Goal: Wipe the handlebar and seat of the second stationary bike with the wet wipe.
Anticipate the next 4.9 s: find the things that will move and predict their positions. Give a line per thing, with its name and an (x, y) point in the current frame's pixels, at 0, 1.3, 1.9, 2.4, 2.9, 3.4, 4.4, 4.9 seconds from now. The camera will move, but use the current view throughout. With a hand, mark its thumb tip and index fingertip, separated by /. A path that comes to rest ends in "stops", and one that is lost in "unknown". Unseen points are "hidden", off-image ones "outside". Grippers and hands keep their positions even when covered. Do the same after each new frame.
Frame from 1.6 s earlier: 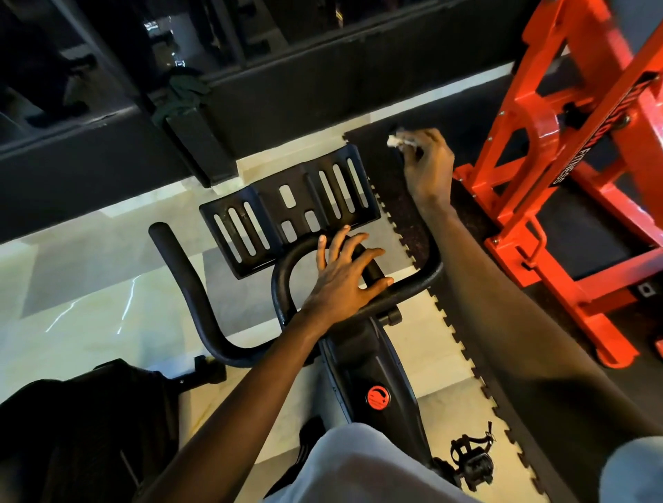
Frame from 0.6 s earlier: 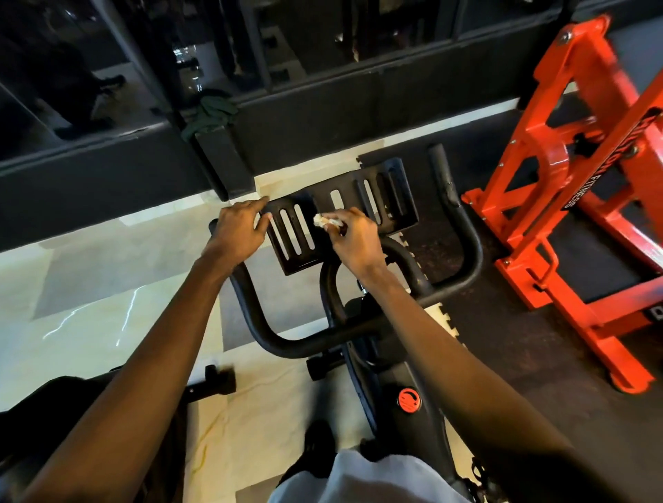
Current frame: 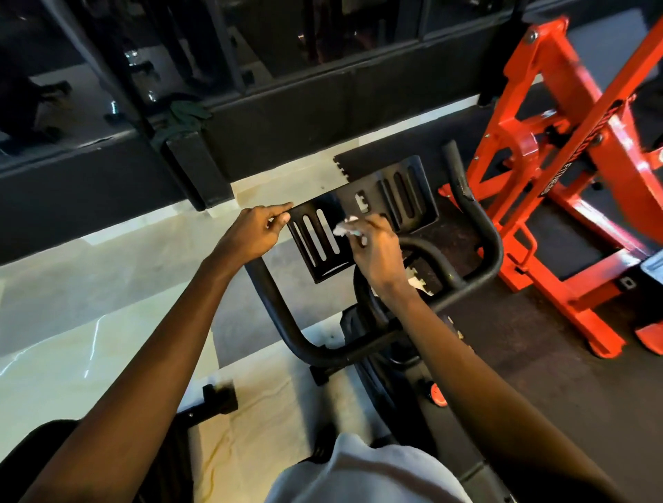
white wet wipe: (347, 229) (319, 262) (316, 210) (322, 256) (369, 193) (364, 229) (382, 203) (384, 176)
left hand: (286, 216)/(291, 205) (288, 218)/(287, 203) (284, 219)/(286, 204) (287, 217)/(289, 203) (316, 213)/(315, 193) (334, 207)/(331, 186) (343, 192)/(345, 181) (363, 183)/(369, 172)
right hand: (352, 237)/(342, 223) (323, 271)/(319, 266) (322, 220)/(315, 208) (328, 264)/(325, 256) (369, 201)/(366, 189) (366, 238)/(358, 230) (384, 214)/(379, 204) (391, 187)/(383, 176)

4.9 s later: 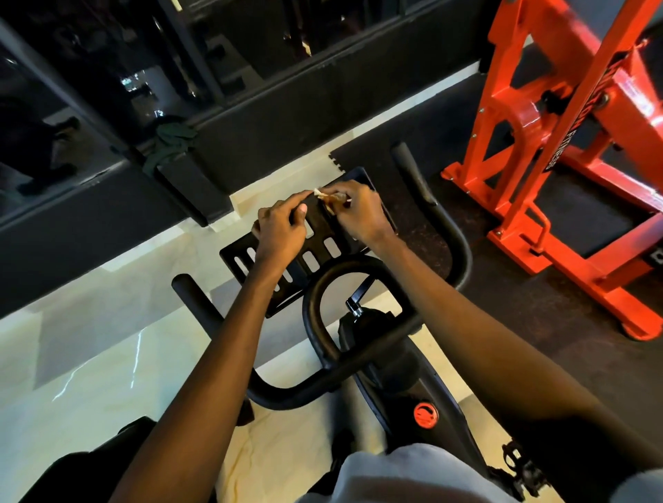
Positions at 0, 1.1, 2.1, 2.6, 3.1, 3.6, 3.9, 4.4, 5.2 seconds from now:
white wet wipe: (325, 195) (340, 187) (381, 216) (369, 234) (429, 273) (662, 456) outside hidden outside
left hand: (302, 207)/(310, 192) (313, 206)/(310, 191) (316, 220)/(310, 186) (315, 225)/(311, 186) (317, 222)/(313, 186) (394, 255)/(406, 229) (514, 350)/(540, 329) outside outside
right hand: (335, 206)/(324, 195) (356, 194)/(338, 186) (387, 215)/(377, 210) (376, 237)/(369, 233) (440, 281)/(427, 273) outside outside unknown

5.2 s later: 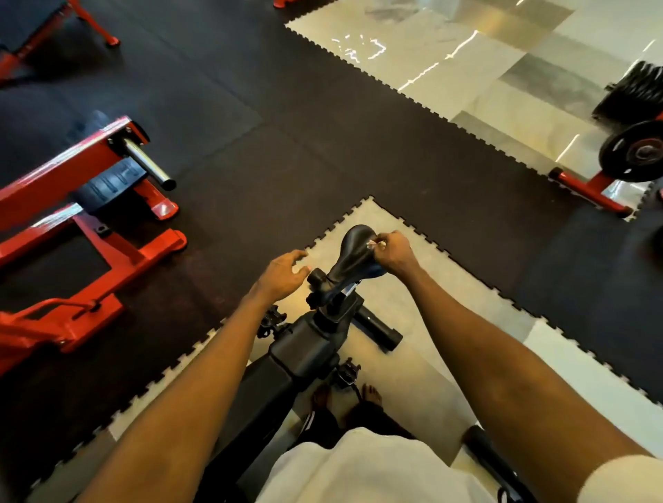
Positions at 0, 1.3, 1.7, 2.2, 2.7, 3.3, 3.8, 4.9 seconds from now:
white wet wipe: (374, 244) (327, 288) (381, 257) (395, 250) (389, 243) (356, 247) (344, 257) (348, 238)
left hand: (310, 270)/(307, 258) (297, 278)/(305, 279) (329, 285)/(328, 272) (336, 283)/(329, 267) (341, 279)/(331, 271) (338, 280)/(327, 269) (330, 284)/(325, 282) (344, 269)/(337, 261)
right hand: (375, 247)/(374, 247) (332, 296)/(327, 290) (381, 263)/(380, 259) (395, 257)/(397, 251) (393, 250)/(390, 244) (360, 252)/(355, 250) (348, 259)/(342, 257) (354, 247)/(350, 241)

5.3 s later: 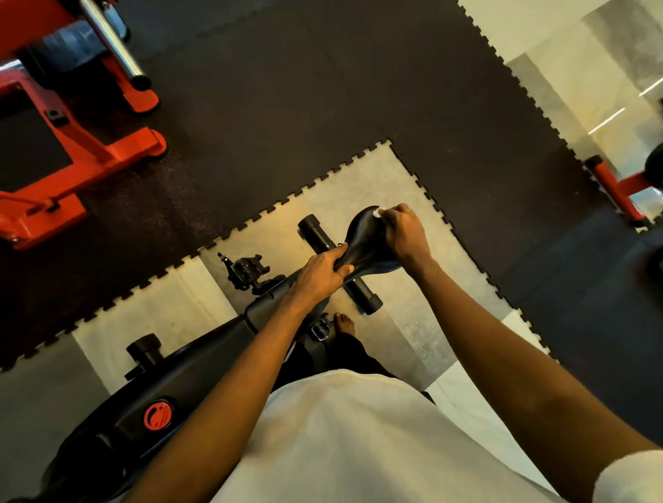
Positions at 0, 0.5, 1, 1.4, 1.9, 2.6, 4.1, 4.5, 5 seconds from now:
white wet wipe: (379, 213) (398, 232) (399, 261) (514, 278) outside outside outside outside outside
left hand: (350, 266)/(343, 242) (352, 266)/(345, 241) (353, 267)/(345, 242) (412, 226)/(410, 211) outside outside outside outside outside
right hand: (384, 221)/(383, 212) (405, 242)/(402, 235) (395, 265)/(397, 261) (511, 279)/(509, 274) outside outside outside outside outside

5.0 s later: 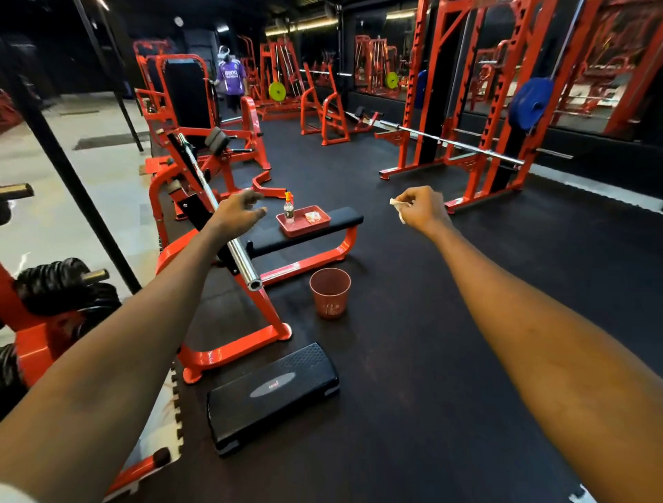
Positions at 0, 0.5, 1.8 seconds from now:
white wet wipe: (398, 206) (381, 172) (340, 249)
left hand: (264, 213)/(262, 203) (298, 181)/(294, 175) (314, 256)/(310, 257)
right hand: (395, 203)/(397, 208) (377, 168)/(379, 173) (341, 249)/(339, 250)

